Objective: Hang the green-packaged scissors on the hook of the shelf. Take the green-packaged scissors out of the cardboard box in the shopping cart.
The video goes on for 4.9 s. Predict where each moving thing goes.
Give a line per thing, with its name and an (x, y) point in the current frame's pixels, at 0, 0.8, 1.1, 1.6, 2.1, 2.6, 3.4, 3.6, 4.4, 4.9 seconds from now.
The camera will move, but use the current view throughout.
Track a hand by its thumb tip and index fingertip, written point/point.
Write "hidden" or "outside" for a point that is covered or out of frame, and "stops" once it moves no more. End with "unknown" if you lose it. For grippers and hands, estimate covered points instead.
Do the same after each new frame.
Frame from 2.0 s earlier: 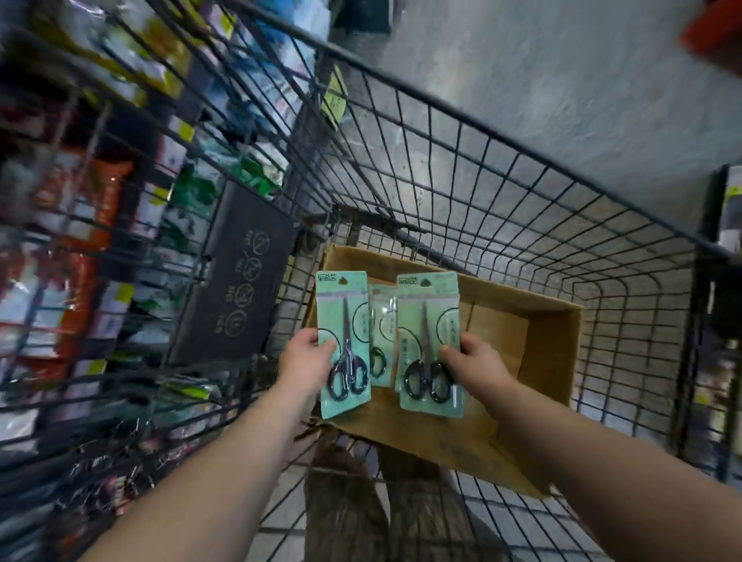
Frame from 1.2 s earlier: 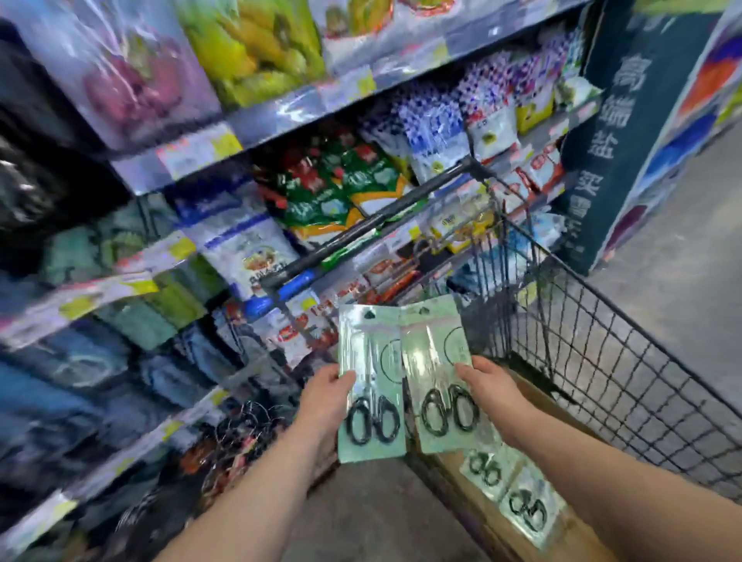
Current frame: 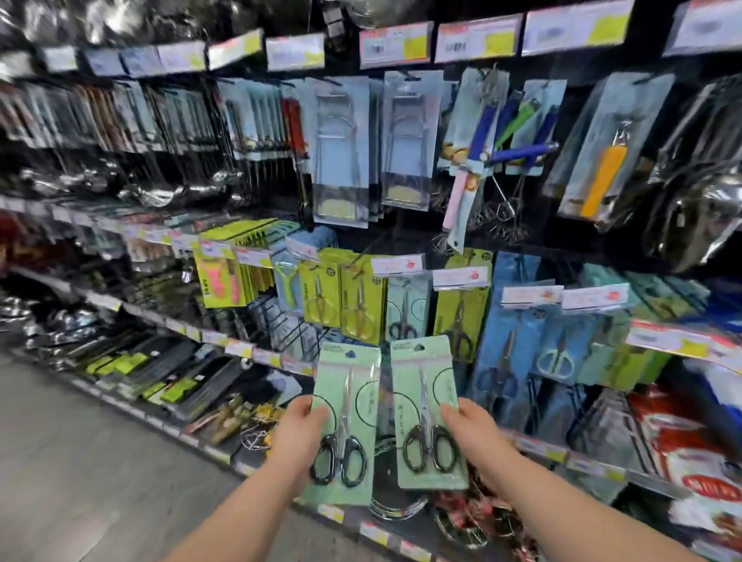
green-packaged black scissors: (343, 423) (349, 330) (351, 324) (356, 333) (387, 331) (395, 323) (398, 309) (398, 309) (398, 309) hidden
green-packaged black scissors: (427, 413) (401, 329) (403, 325) (401, 307) hidden hidden hidden hidden hidden hidden
left hand: (323, 412)/(330, 409) (335, 324)/(339, 326) (337, 320)/(343, 319) (343, 331)/(349, 329) (376, 321)/(381, 326) (382, 312)/(382, 315) (377, 327)/(379, 302) (376, 335)/(383, 303) (481, 506)/(507, 438) outside
right hand: (439, 403)/(435, 409) (413, 326)/(414, 332) (416, 320)/(429, 321) (392, 320)/(388, 330) (402, 333)/(409, 341) (409, 323)/(415, 330) (422, 339)/(433, 319) (423, 355)/(440, 334) outside/(586, 553) unknown

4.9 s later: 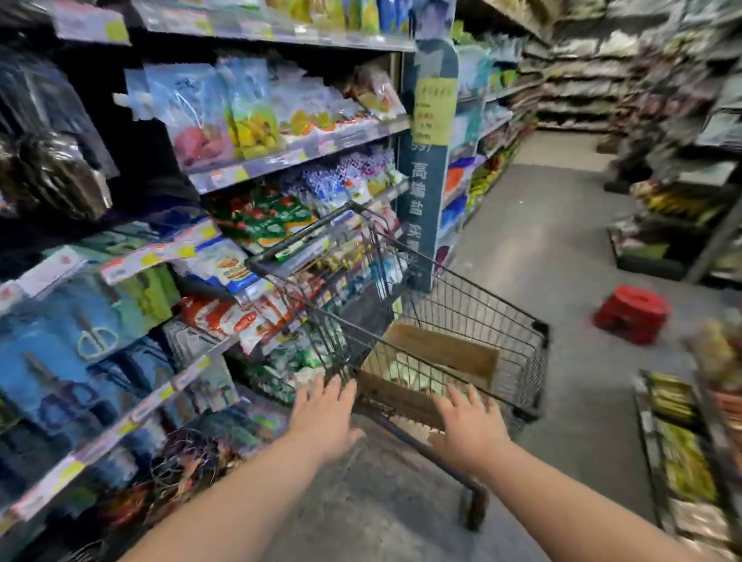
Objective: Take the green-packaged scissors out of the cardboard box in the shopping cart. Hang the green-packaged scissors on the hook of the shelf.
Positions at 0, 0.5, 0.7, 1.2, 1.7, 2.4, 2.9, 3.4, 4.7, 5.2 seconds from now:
green-packaged black scissors: (405, 371) (405, 371) (405, 371) (405, 371) (405, 371) (404, 377) (408, 378) (405, 362) (243, 359) (16, 553)
green-packaged black scissors: (430, 380) (430, 380) (430, 380) (430, 380) (430, 380) (430, 386) (431, 388) (432, 367) (298, 336) (128, 451)
left hand: (365, 423)/(352, 371) (422, 363)/(417, 327) (412, 335)/(411, 306) (409, 330)/(407, 311) (409, 350)/(402, 344) (406, 376)/(391, 378) (405, 373)/(396, 379) (398, 360)/(397, 362) (233, 371)/(238, 362) outside
right hand: (425, 429)/(431, 384) (472, 373)/(482, 348) (459, 345)/(470, 325) (449, 342)/(457, 332) (442, 357)/(447, 357) (437, 385)/(446, 387) (438, 386)/(442, 387) (437, 362)/(437, 366) (302, 316)/(300, 318) (126, 422)/(121, 421)

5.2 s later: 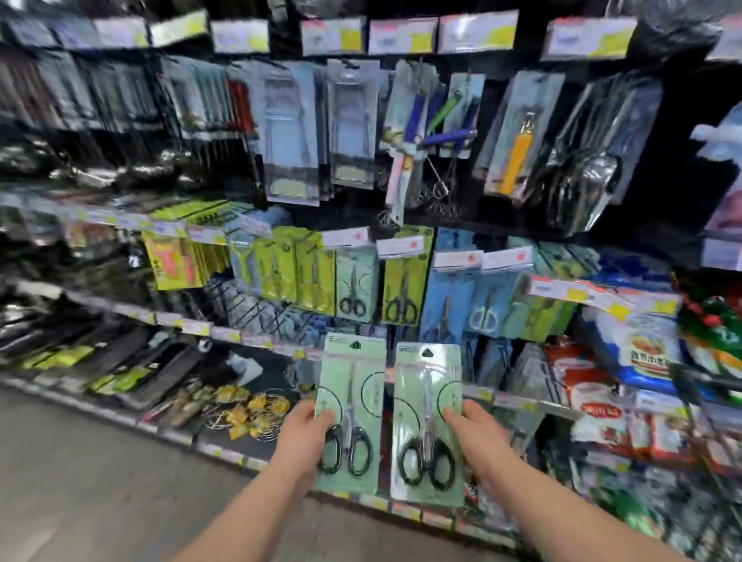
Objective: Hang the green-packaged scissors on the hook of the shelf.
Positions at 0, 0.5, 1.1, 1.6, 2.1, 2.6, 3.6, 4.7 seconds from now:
green-packaged black scissors: (350, 413) (299, 346) (299, 307) (303, 303) (302, 297) (311, 306) (345, 296) (357, 283)
green-packaged black scissors: (428, 422) (362, 337) (349, 303) (353, 302) (359, 296) (362, 287) hidden hidden
left hand: (330, 419)/(339, 421) (285, 350)/(287, 352) (288, 310)/(291, 310) (293, 307)/(295, 306) (290, 301)/(293, 300) (300, 311)/(302, 308) (334, 287)/(335, 293) (344, 275)/(340, 279)
right hand: (444, 406)/(443, 398) (375, 325)/(372, 327) (361, 292)/(358, 295) (363, 290)/(360, 294) (366, 284)/(377, 285) (368, 284)/(381, 283) (359, 287)/(363, 295) (370, 278)/(382, 279)

